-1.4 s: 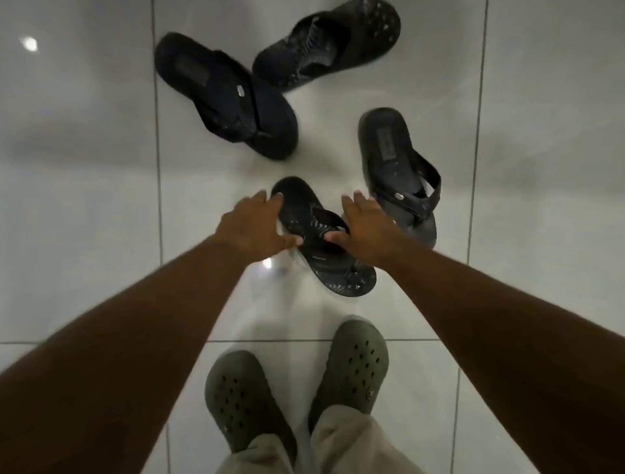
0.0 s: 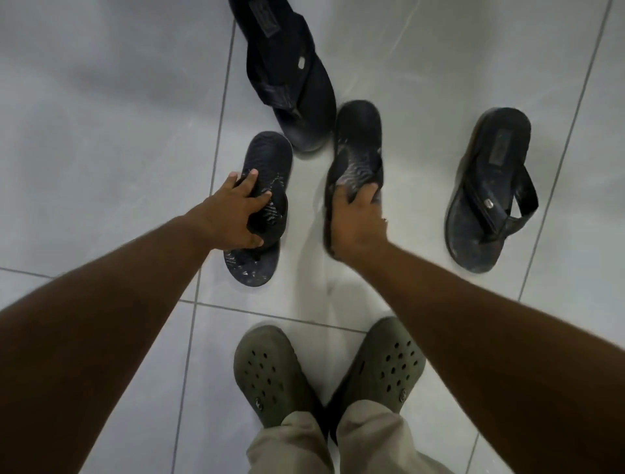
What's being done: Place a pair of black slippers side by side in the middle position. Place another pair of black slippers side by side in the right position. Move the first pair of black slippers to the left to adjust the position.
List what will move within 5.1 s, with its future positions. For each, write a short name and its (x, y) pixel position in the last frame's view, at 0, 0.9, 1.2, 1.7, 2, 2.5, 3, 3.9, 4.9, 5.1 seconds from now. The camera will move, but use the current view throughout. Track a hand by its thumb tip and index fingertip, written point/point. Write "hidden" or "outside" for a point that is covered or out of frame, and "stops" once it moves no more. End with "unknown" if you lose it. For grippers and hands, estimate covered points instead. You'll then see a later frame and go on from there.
black patterned flip-flop: (260, 208) (252, 207) (260, 209) (260, 209) (260, 209) (260, 209) (260, 209) (260, 209) (156, 128) (99, 128)
black patterned flip-flop: (355, 178) (305, 227) (305, 221) (305, 221) (305, 221) (305, 221) (305, 221) (305, 221) (205, 144) (145, 139)
plain black flip-flop with silver badge: (288, 66) (288, 66) (288, 66) (316, 66) (399, 57) (415, 58) (426, 53) (482, 209) (485, 215) (485, 215)
plain black flip-flop with silver badge: (490, 189) (490, 189) (490, 189) (483, 184) (449, 199) (449, 202) (387, 207) (426, 191) stops
left hand: (264, 241)/(268, 189) (252, 245)/(261, 184) (285, 217)/(272, 149) (346, 104)/(338, 56) (430, 102)/(438, 46) (445, 232)/(451, 187) (399, 237)/(383, 198) (424, 231)/(431, 176) (150, 168)/(154, 126) (92, 167)/(97, 126)
right hand: (338, 207)/(353, 180) (316, 258)/(303, 219) (362, 219)/(383, 174) (437, 240)/(463, 194) (407, 250)/(428, 205) (435, 95)/(451, 42) (417, 87)/(437, 39) (469, 253)/(483, 219) (194, 182)/(210, 144) (136, 176)/(150, 137)

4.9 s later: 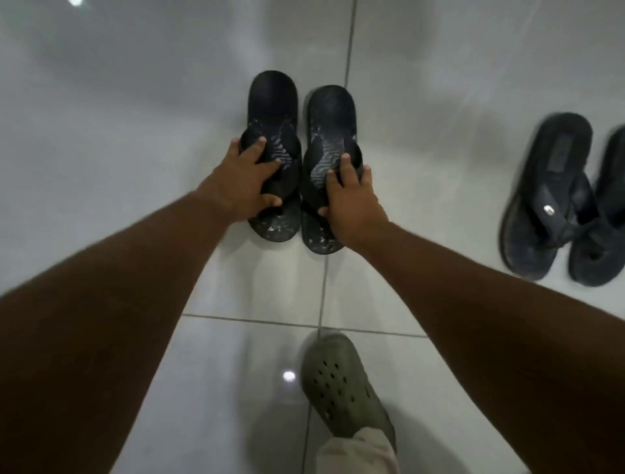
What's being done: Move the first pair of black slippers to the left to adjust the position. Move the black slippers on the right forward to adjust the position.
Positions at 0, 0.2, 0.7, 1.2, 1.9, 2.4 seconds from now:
black patterned flip-flop: (273, 156) (214, 161) (217, 163) (217, 163) hidden hidden
black patterned flip-flop: (329, 169) (269, 169) (272, 170) (272, 170) hidden hidden
plain black flip-flop with silver badge: (607, 210) (607, 210) (607, 210) (607, 210) outside outside
plain black flip-flop with silver badge: (547, 195) (547, 195) (547, 195) (547, 195) outside outside
left hand: (280, 199)/(277, 155) (222, 202)/(218, 159) (231, 214)/(218, 148) (553, 242)/(554, 176) outside outside
right hand: (323, 208)/(333, 168) (266, 208)/(273, 167) (302, 199)/(312, 149) (621, 237)/outside outside outside

